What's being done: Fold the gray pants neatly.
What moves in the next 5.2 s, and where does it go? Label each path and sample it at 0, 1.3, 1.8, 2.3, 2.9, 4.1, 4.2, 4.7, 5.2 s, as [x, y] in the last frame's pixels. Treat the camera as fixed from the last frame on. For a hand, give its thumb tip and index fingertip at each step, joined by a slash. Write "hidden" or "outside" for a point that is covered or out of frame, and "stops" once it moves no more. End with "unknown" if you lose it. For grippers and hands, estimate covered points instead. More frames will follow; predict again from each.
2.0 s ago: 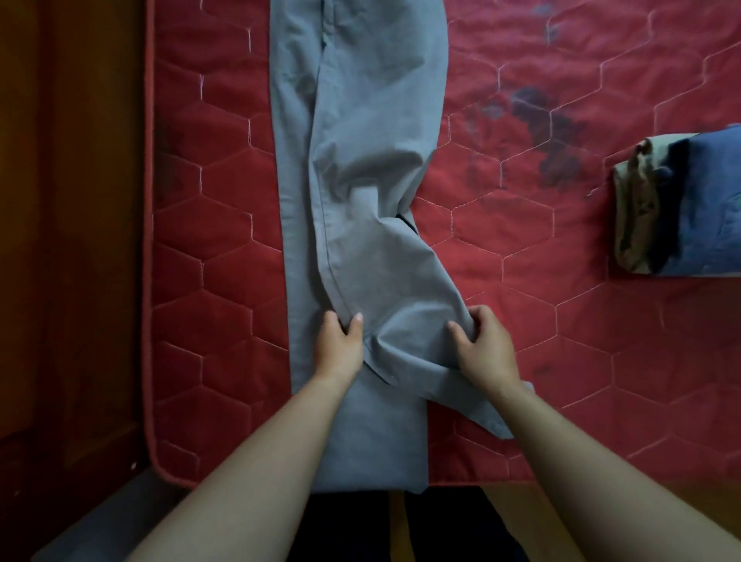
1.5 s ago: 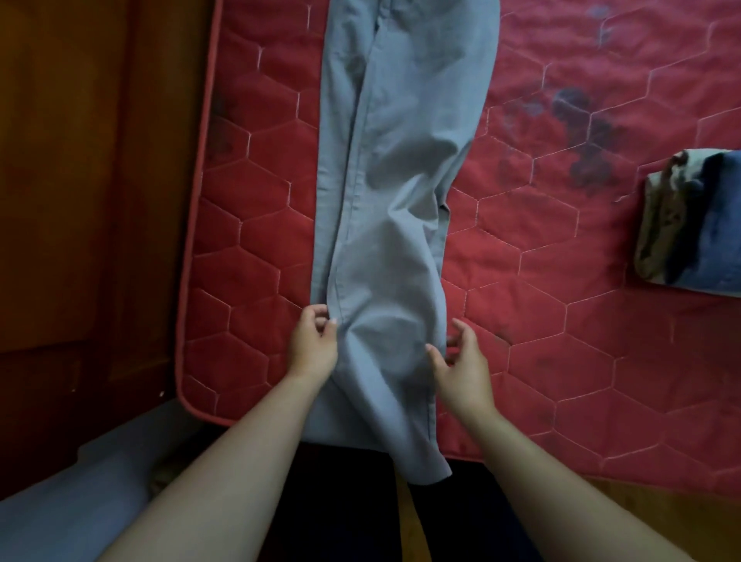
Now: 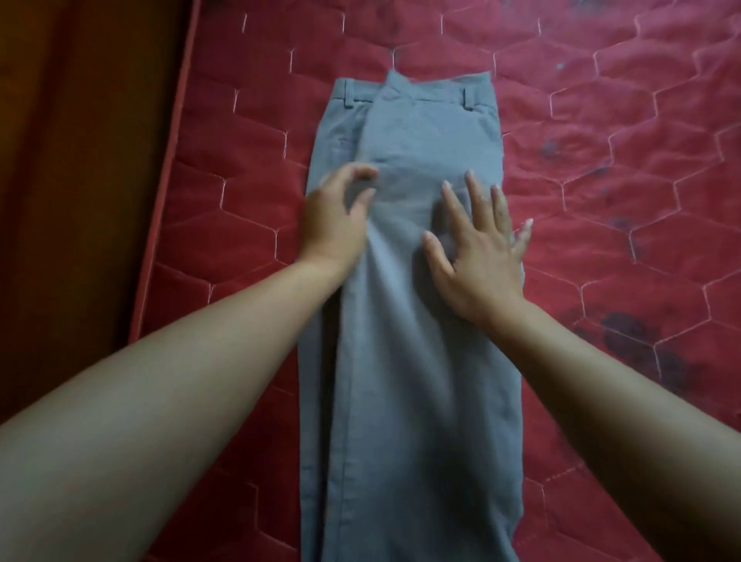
gray pants: [417, 359] [421, 382] outside hidden outside [491, 552] [486, 540] [484, 553] [481, 487]
left hand: [366, 194]/[373, 176] [354, 406]/[340, 352] outside/[332, 561] unknown
right hand: [425, 232]/[443, 181] [483, 397]/[534, 344] outside unknown

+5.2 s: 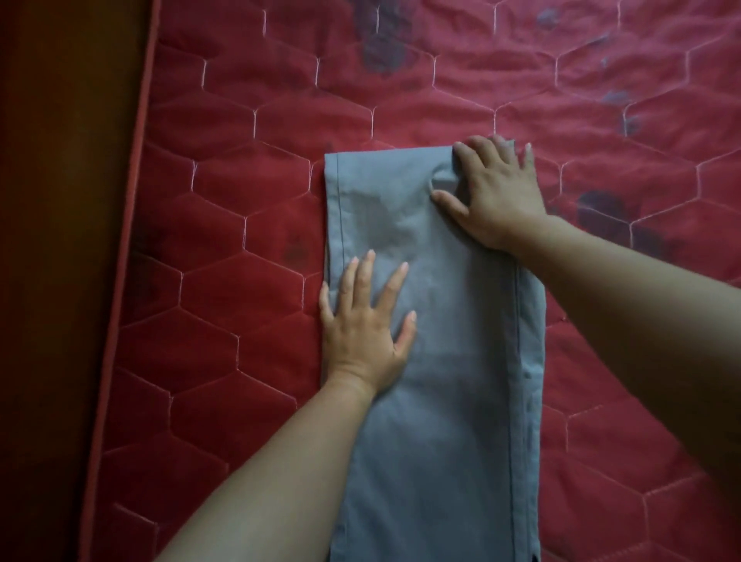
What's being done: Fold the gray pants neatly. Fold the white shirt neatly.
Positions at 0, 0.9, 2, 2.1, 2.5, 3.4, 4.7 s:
gray pants: [440, 348] [429, 422] [463, 471] [524, 458] outside outside [638, 285]
left hand: [411, 313]/[400, 263] [357, 525]/[321, 476] [448, 549]/[354, 469] outside/[433, 471] outside outside outside
right hand: [435, 189]/[461, 139] outside outside/[690, 525] outside outside outside outside

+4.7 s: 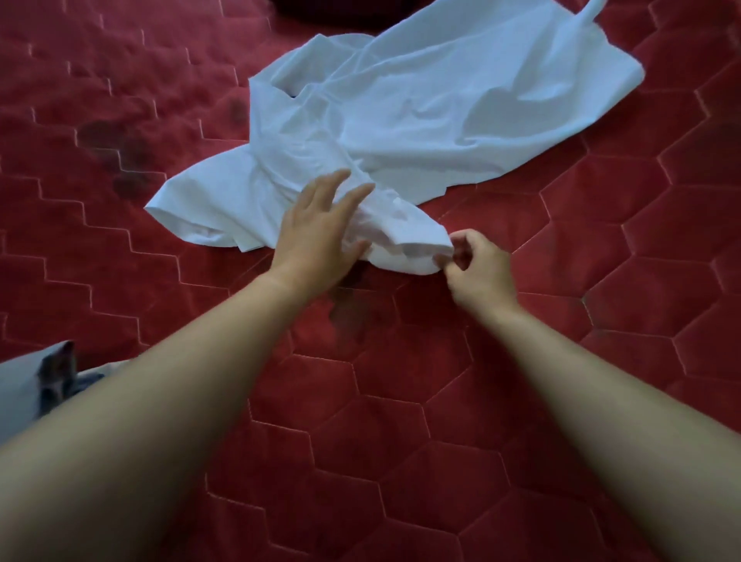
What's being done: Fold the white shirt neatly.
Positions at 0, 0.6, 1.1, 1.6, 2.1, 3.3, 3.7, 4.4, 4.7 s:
white shirt: [405, 133] [638, 220] outside hidden hidden hidden hidden hidden hidden
left hand: [365, 241]/[364, 189] [656, 280]/[630, 299] [601, 183]/[565, 198] unknown
right hand: [439, 255]/[441, 242] [666, 367]/[682, 354] [737, 275]/[724, 285] unknown

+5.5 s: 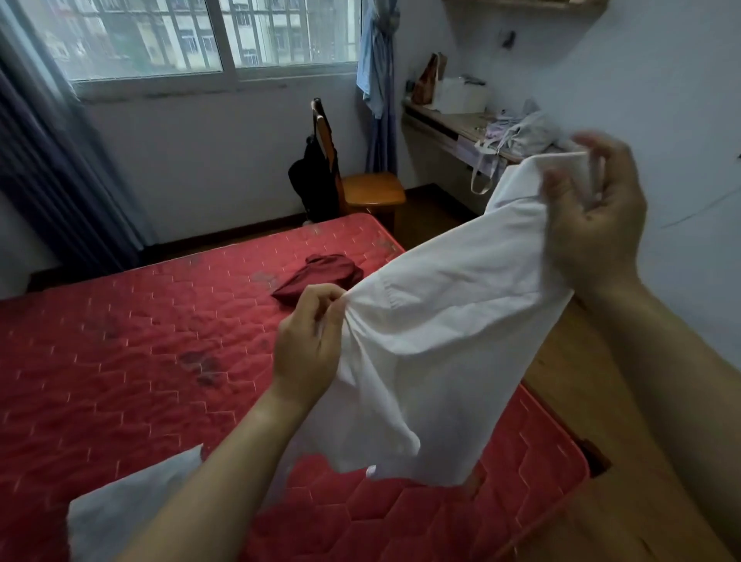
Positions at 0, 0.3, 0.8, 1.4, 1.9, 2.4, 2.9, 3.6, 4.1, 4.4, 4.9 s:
white shirt: [434, 342] [425, 312] [398, 380] [388, 390] [394, 387] [385, 392] [386, 390] [410, 400] [411, 403] stops
left hand: [340, 297]/[344, 297] [340, 260]/[343, 261] [370, 371]/[362, 361] [372, 406]/[365, 398] [309, 433]/[298, 429] [305, 436]/[304, 436] [295, 418]/[297, 426] [434, 432]/[429, 423] [401, 430]/[400, 426] [411, 443]/[409, 440] [418, 464]/[412, 459]
right hand: [558, 163]/[576, 137] [503, 143]/[511, 127] [406, 332]/[413, 316] [397, 401]/[398, 384] [362, 405]/[365, 386] [342, 418]/[343, 402] [360, 412]/[362, 395] [442, 413]/[442, 408] [456, 455]/[446, 440] [444, 429]/[438, 426] [467, 458]/[467, 484]

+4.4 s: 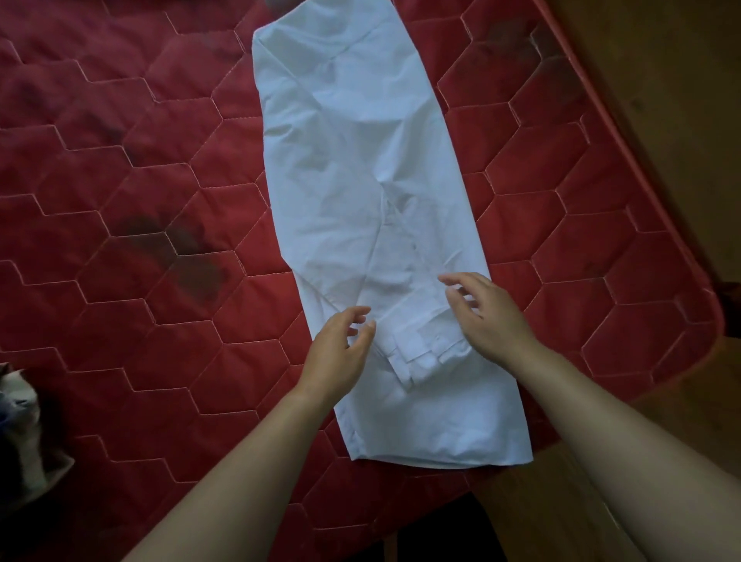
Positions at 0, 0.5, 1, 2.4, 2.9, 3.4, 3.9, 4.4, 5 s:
white shirt: [380, 232] [381, 242] [378, 246] [382, 205] [351, 172] [349, 177] [364, 230] [362, 281] [358, 269]
left hand: [371, 319]/[370, 304] [383, 358]/[376, 338] [389, 336]/[366, 303] [323, 110]/[287, 64] [275, 25]/outside [329, 257]/[271, 229] [347, 339]/[315, 300] [342, 429]/[342, 401] [333, 392]/[333, 389]
right hand: [447, 290]/[435, 278] [491, 363]/[479, 394] [447, 321]/[459, 291] [409, 162]/[425, 144] [375, 107]/[413, 50] [411, 243]/[453, 188] [432, 327]/[456, 281] [439, 436]/[433, 393] [464, 388]/[452, 374]

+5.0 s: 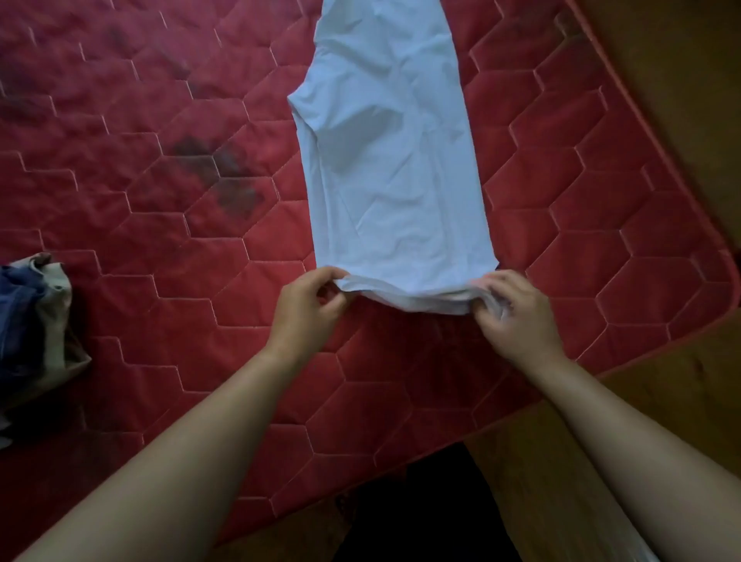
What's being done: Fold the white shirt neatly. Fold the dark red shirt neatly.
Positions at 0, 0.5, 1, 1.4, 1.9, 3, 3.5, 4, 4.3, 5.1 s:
white shirt: [391, 168] [392, 89] [392, 138] [398, 156] [399, 170] [376, 118] [392, 168] [391, 186] [376, 179] [339, 167]
left hand: [354, 289]/[355, 285] [342, 154]/[304, 121] [360, 230]/[330, 201] [372, 177]/[351, 132] [371, 210]/[371, 194] [362, 231]/[357, 207] [345, 231]/[348, 232] [339, 180]/[300, 159] [329, 171]/[296, 151] [244, 59]/[224, 35]
right hand: [481, 304]/[470, 287] [438, 129]/[466, 85] [447, 203]/[457, 153] [408, 169]/[413, 126] [433, 198]/[432, 174] [436, 229]/[431, 201] [446, 202]/[454, 211] [426, 139]/[448, 102] [407, 135]/[422, 96] [291, 58]/[302, 24]

